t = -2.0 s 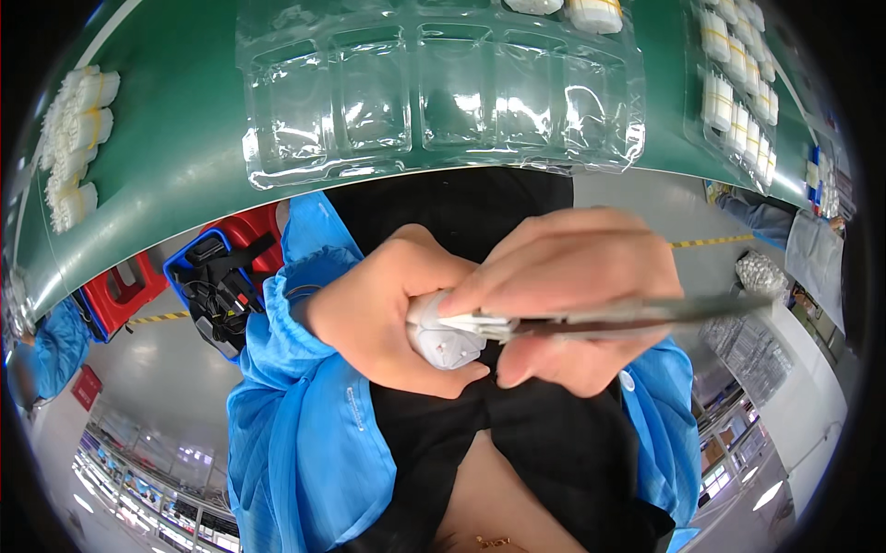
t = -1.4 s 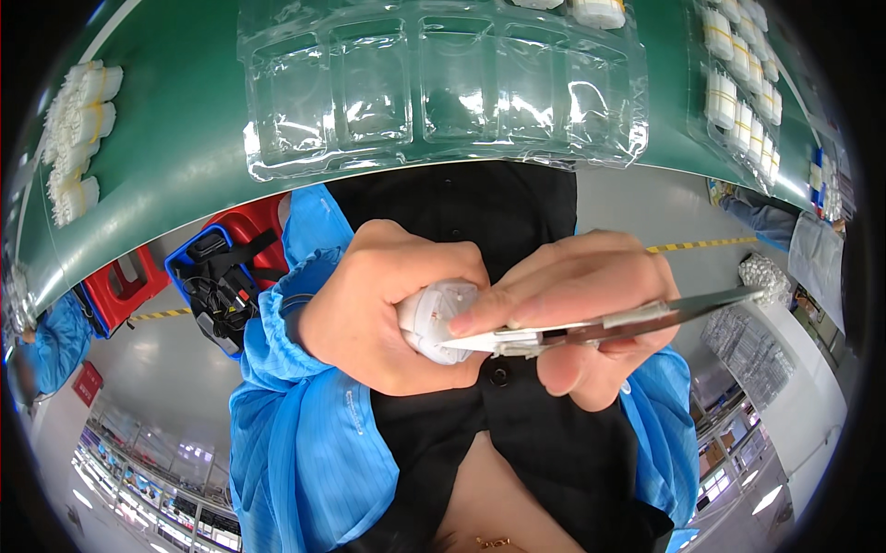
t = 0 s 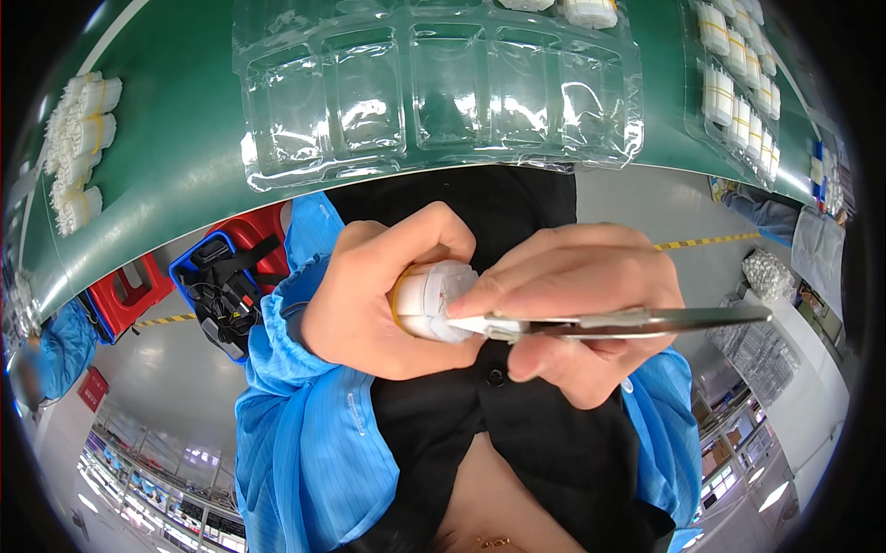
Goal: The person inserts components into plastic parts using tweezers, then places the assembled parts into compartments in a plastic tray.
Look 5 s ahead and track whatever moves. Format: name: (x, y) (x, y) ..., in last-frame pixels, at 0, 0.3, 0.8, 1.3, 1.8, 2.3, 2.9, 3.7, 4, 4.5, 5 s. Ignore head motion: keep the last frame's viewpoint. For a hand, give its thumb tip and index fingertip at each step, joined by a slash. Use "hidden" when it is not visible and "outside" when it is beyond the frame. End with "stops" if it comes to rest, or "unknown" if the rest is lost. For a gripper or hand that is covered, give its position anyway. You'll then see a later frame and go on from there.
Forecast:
metal tweezers with white tips: (598, 325) (590, 323) (589, 318) (612, 340) (592, 317) (593, 321) (582, 304) (591, 318) (594, 308) (593, 338) (566, 314)
bundle of white plastic parts with yellow rubber band: (433, 300) (427, 339) (434, 340) (430, 311) (433, 313) (433, 313) (431, 339) (434, 341) (431, 315) (420, 314) (420, 307)
left hand: (480, 338)/(461, 280) (458, 396)/(493, 330) (456, 402)/(493, 341) (482, 367)/(465, 293) (490, 335)/(470, 287) (488, 333)/(469, 289) (478, 385)/(456, 329) (479, 380)/(456, 331) (483, 345)/(470, 290) (495, 345)/(448, 274) (477, 323)/(439, 266)
right hand: (526, 396)/(499, 301) (555, 410)/(507, 310) (545, 400)/(507, 307) (592, 428)/(566, 312) (570, 401)/(539, 294) (571, 380)/(511, 315) (554, 375)/(521, 292) (539, 390)/(515, 300) (534, 395)/(521, 286) (557, 429)/(527, 306) (532, 381)/(514, 290)

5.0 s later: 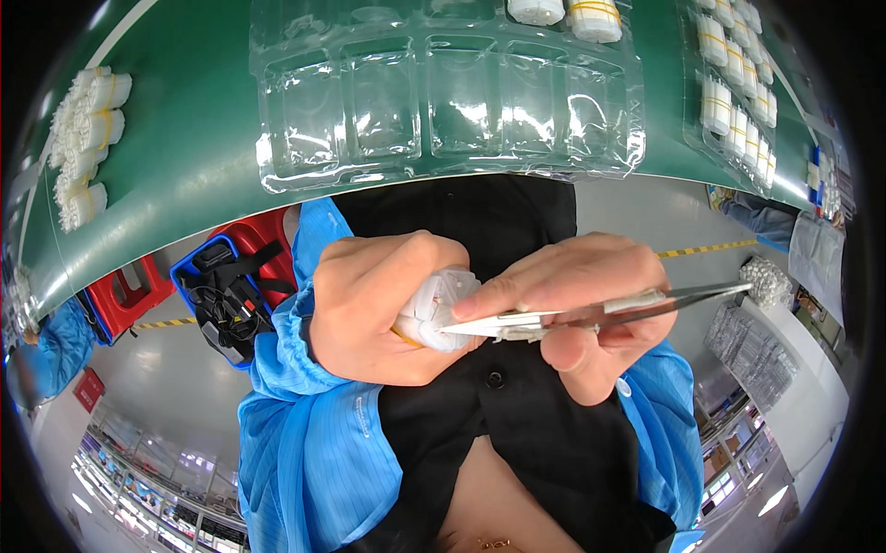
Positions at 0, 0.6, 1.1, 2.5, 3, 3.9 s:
metal tweezers with white tips: (590, 314) (592, 327) (601, 332) (600, 361) (591, 359) (678, 213)
bundle of white plastic parts with yellow rubber band: (438, 310) (438, 349) (447, 327) (436, 356) (436, 359) outside
left hand: (492, 327)/(458, 269) (492, 385)/(471, 330) (491, 363)/(476, 314) (480, 402)/(471, 349) (471, 419)/(462, 361) (430, 31)/outside
right hand: (558, 378)/(540, 291) (552, 404)/(524, 305) (507, 384)/(510, 296) (543, 419)/(528, 334) (534, 427)/(514, 340) (648, 223)/(633, 175)

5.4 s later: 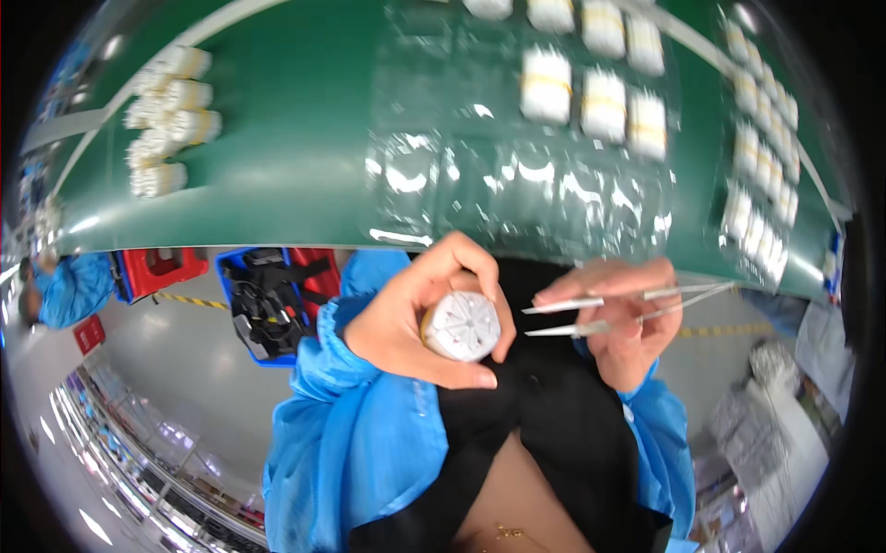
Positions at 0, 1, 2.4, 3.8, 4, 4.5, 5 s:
metal tweezers with white tips: (623, 308) (585, 370) (599, 390) (609, 404) (597, 395) (601, 380) (601, 379)
bundle of white plastic parts with yellow rubber band: (461, 326) (481, 352) (489, 372) (494, 373) (487, 365) (490, 360) (493, 379)
left hand: (484, 392)/(491, 290) (523, 361)/(503, 325) (518, 410)/(509, 364) (517, 420)/(525, 348) (525, 410)/(519, 335) (530, 389)/(504, 323) (527, 414)/(530, 361)
right hand: (618, 329)/(590, 285) (555, 409)/(550, 348) (524, 419)/(532, 363) (601, 470)/(604, 380) (562, 461)/(562, 374) (581, 416)/(575, 361) (575, 431)/(580, 362)

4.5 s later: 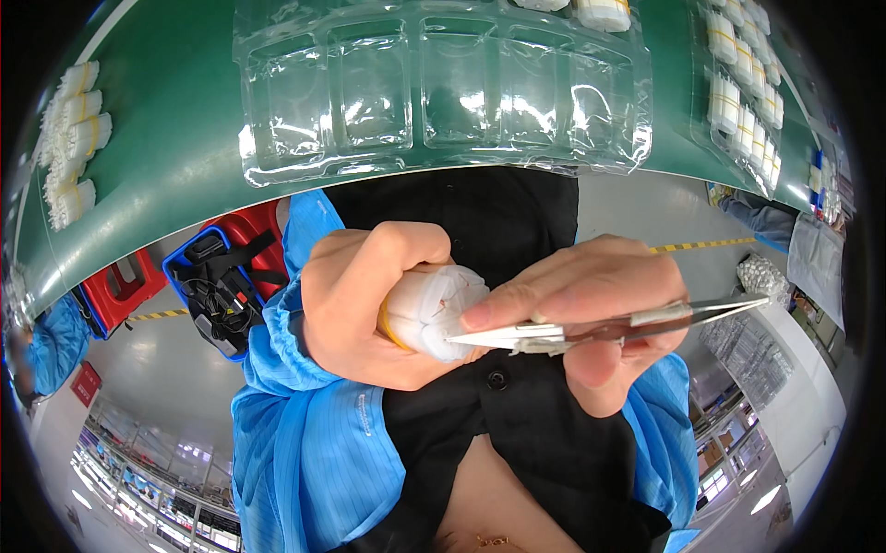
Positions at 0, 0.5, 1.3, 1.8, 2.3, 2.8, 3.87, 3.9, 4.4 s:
metal tweezers with white tips: (604, 328) (604, 325) (612, 324) (615, 317) (623, 333) (614, 307) (612, 325) (612, 326) (628, 334)
bundle of white plastic parts with yellow rubber band: (433, 312) (440, 339) (446, 323) (449, 310) (438, 313) (443, 301) (449, 344) stops
left hand: (500, 342)/(440, 256) (500, 380)/(488, 306) (501, 356)/(485, 296) (495, 336)/(479, 284) (505, 340)/(477, 264) (493, 311)/(459, 251) (499, 371)/(496, 318) (498, 372)/(496, 321) (499, 357)/(500, 310)
right hand: (578, 392)/(554, 299) (571, 415)/(562, 300) (574, 393)/(540, 291) (551, 366)/(529, 287) (594, 410)/(568, 299) (592, 380)/(552, 283) (582, 417)/(557, 305) (582, 416)/(558, 303) (588, 405)/(558, 311)

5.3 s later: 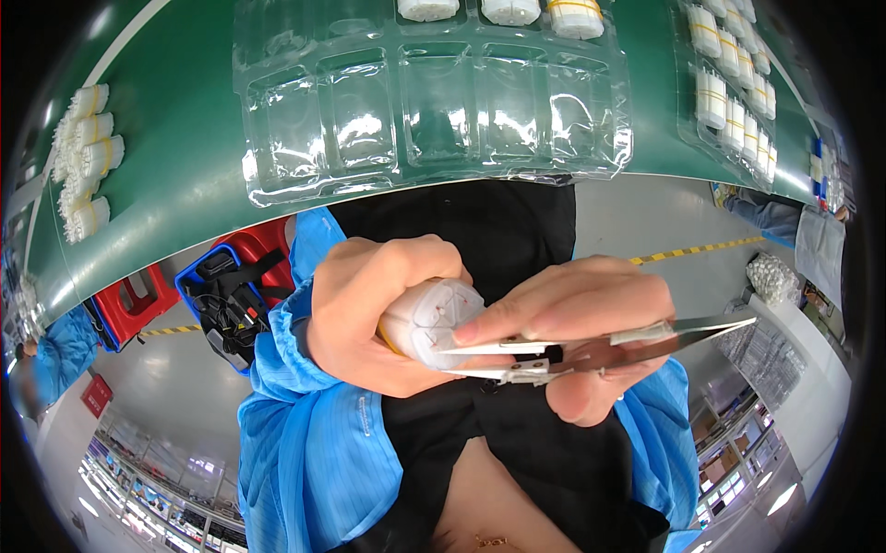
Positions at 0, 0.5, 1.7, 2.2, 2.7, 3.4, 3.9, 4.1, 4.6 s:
metal tweezers with white tips: (595, 351) (601, 317) outside (700, 8) (655, 53) (638, 52) (647, 81) (639, 95) (676, 32)
bundle of white plastic parts with yellow rubber band: (432, 322) (438, 312) (292, 73) (258, 51) (373, 171) (397, 211) (398, 189) (418, 172) (400, 121)
left hand: (496, 376)/(461, 274) (501, 318)/(464, 257) (402, 246)/(402, 18) (139, 37)/outside (452, 172)/(420, 125) (439, 212)/(437, 154) (451, 174)/(424, 134) (468, 174)/(440, 133) (498, 174)/(455, 49)
right hand: (548, 436)/(532, 329) (581, 410)/(563, 296) unknown

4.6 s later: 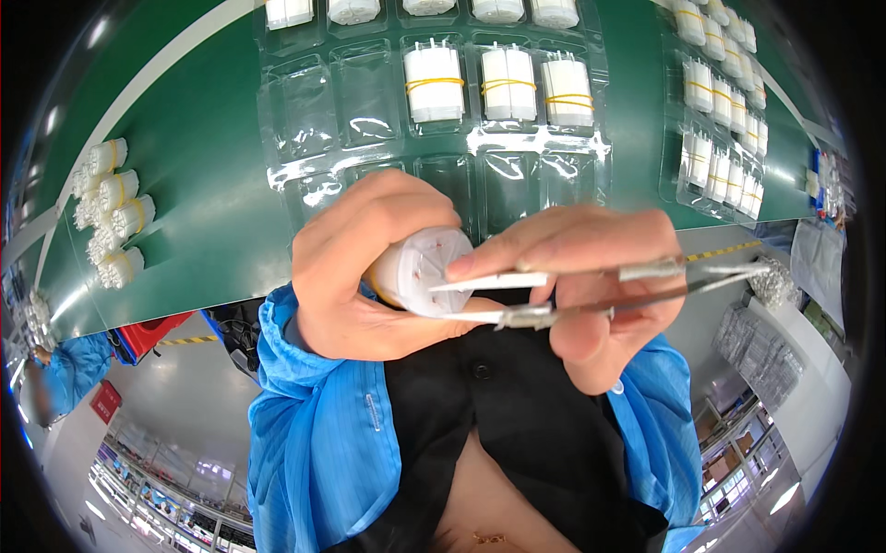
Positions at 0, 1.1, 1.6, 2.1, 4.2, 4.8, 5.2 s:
metal tweezers with white tips: (592, 290) (587, 299) (593, 323) (607, 319) (374, 98) (561, 317) (578, 339)
bundle of white plastic parts with yellow rubber band: (422, 271) (438, 280) (434, 326) (444, 313) (358, 111) stops
bundle of white plastic parts with yellow rubber band: hidden hidden hidden hidden (70, 170) (348, 312) (420, 302)
left hand: (487, 298)/(460, 221) (481, 277)/(446, 228) (502, 381)/(479, 291) (500, 341)/(473, 288) (78, 183)/(65, 162) (362, 393)/(424, 300) (479, 336)/(469, 272)
right hand: (581, 343)/(545, 219) (515, 338)/(488, 272) (544, 410)/(533, 291) (505, 347)/(501, 283) (357, 154)/(383, 133) (531, 343)/(503, 270) (530, 406)/(503, 302)

